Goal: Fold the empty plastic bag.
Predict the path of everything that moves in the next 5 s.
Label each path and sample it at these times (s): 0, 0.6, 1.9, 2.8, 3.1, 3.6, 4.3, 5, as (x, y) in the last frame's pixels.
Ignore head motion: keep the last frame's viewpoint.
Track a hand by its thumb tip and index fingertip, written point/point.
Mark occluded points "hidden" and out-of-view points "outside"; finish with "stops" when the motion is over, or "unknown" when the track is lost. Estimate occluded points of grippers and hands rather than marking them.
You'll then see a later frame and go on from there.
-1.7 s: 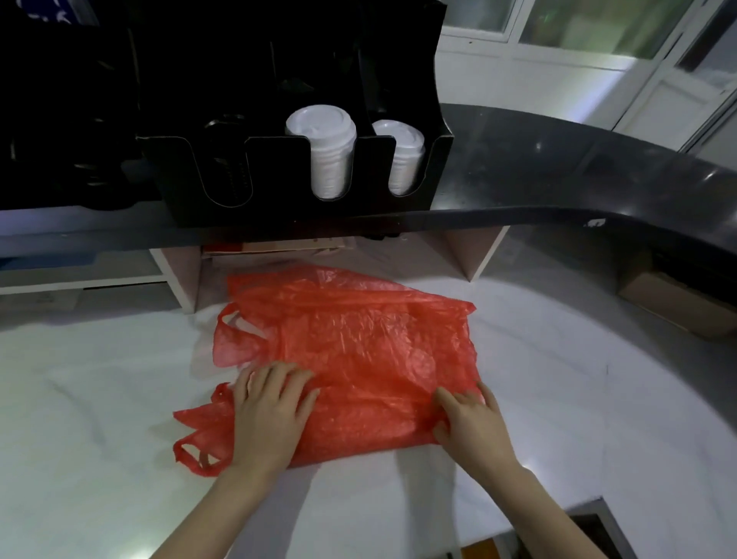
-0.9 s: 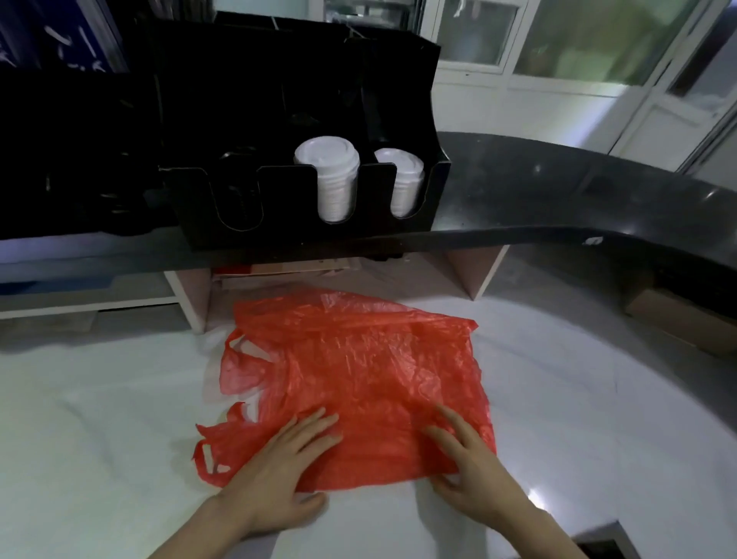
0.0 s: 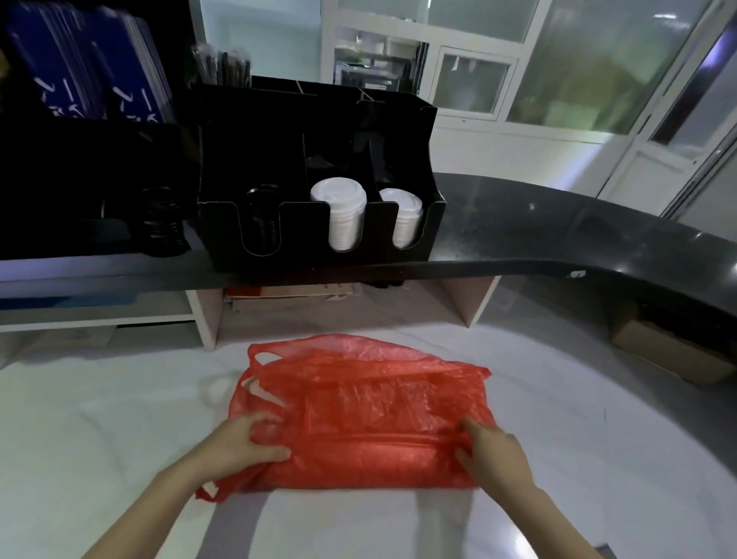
red plastic bag: (357, 415) (361, 406) (354, 420) (352, 429) (348, 440) (362, 446) stops
left hand: (293, 460)/(289, 424) (346, 477)/(347, 444) (328, 439)/(352, 421) (318, 465)/(323, 448) (320, 423)/(307, 392) (345, 455)/(345, 418) (342, 437)/(344, 416) (304, 462)/(308, 417)
right hand: (458, 441)/(460, 426) (435, 440)/(443, 431) (449, 425)/(451, 422) (461, 460)/(451, 445) (458, 424)/(452, 403) (420, 435)/(423, 411) (364, 441)/(370, 413) (431, 438)/(445, 411)

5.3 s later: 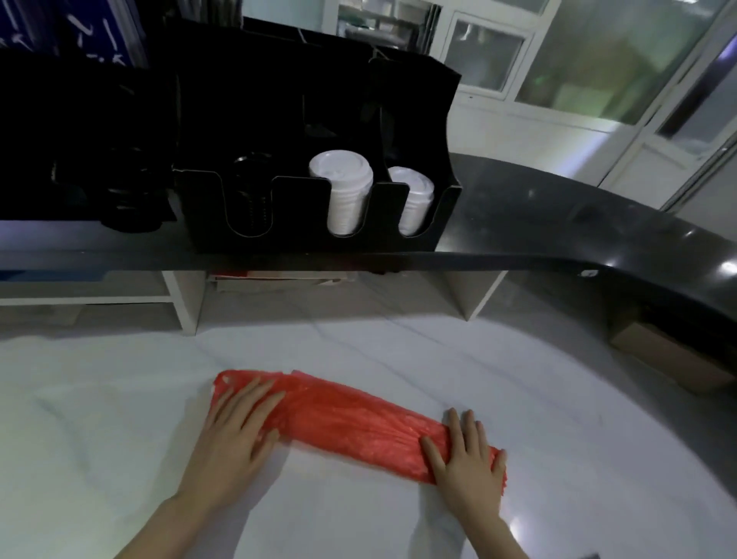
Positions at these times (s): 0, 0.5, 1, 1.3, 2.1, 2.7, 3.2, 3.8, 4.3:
red plastic bag: (357, 424) (400, 463) (411, 496) (392, 470) (388, 429) (390, 423) (381, 413) (389, 385) (388, 381)
left hand: (274, 430)/(281, 394) outside outside outside (384, 499)/(380, 467) (388, 501)/(383, 476) (379, 506)/(374, 465) (375, 436)/(377, 417) (371, 423)/(378, 405)
right hand: (428, 438)/(455, 407) outside outside/(455, 557) (422, 534)/(423, 518) (409, 482)/(408, 470) (414, 501)/(400, 472) (397, 447)/(399, 451) (402, 418)/(405, 393) (399, 434)/(395, 402)

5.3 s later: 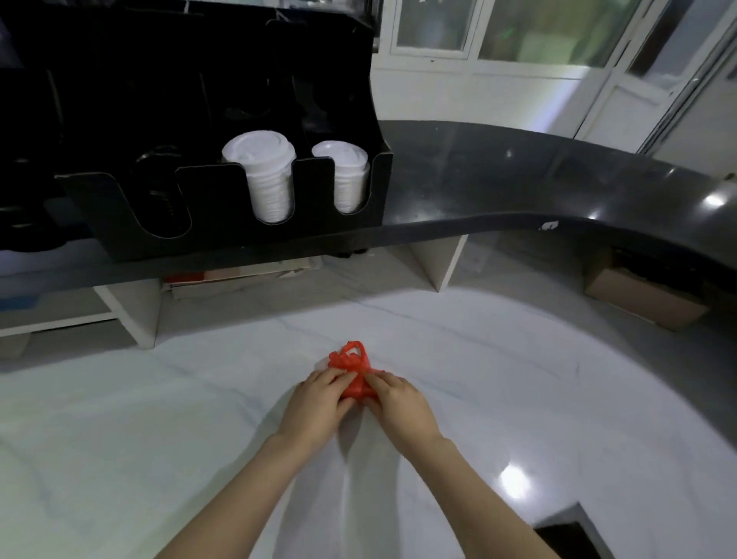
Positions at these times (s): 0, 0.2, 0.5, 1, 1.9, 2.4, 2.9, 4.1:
red plastic bag: (355, 375) (405, 422) (628, 489) hidden hidden hidden hidden hidden
left hand: (350, 404)/(351, 379) (399, 446)/(404, 400) (596, 496)/(598, 459) unknown
right hand: (365, 395)/(363, 370) (417, 427)/(413, 407) (630, 515)/(643, 474) unknown

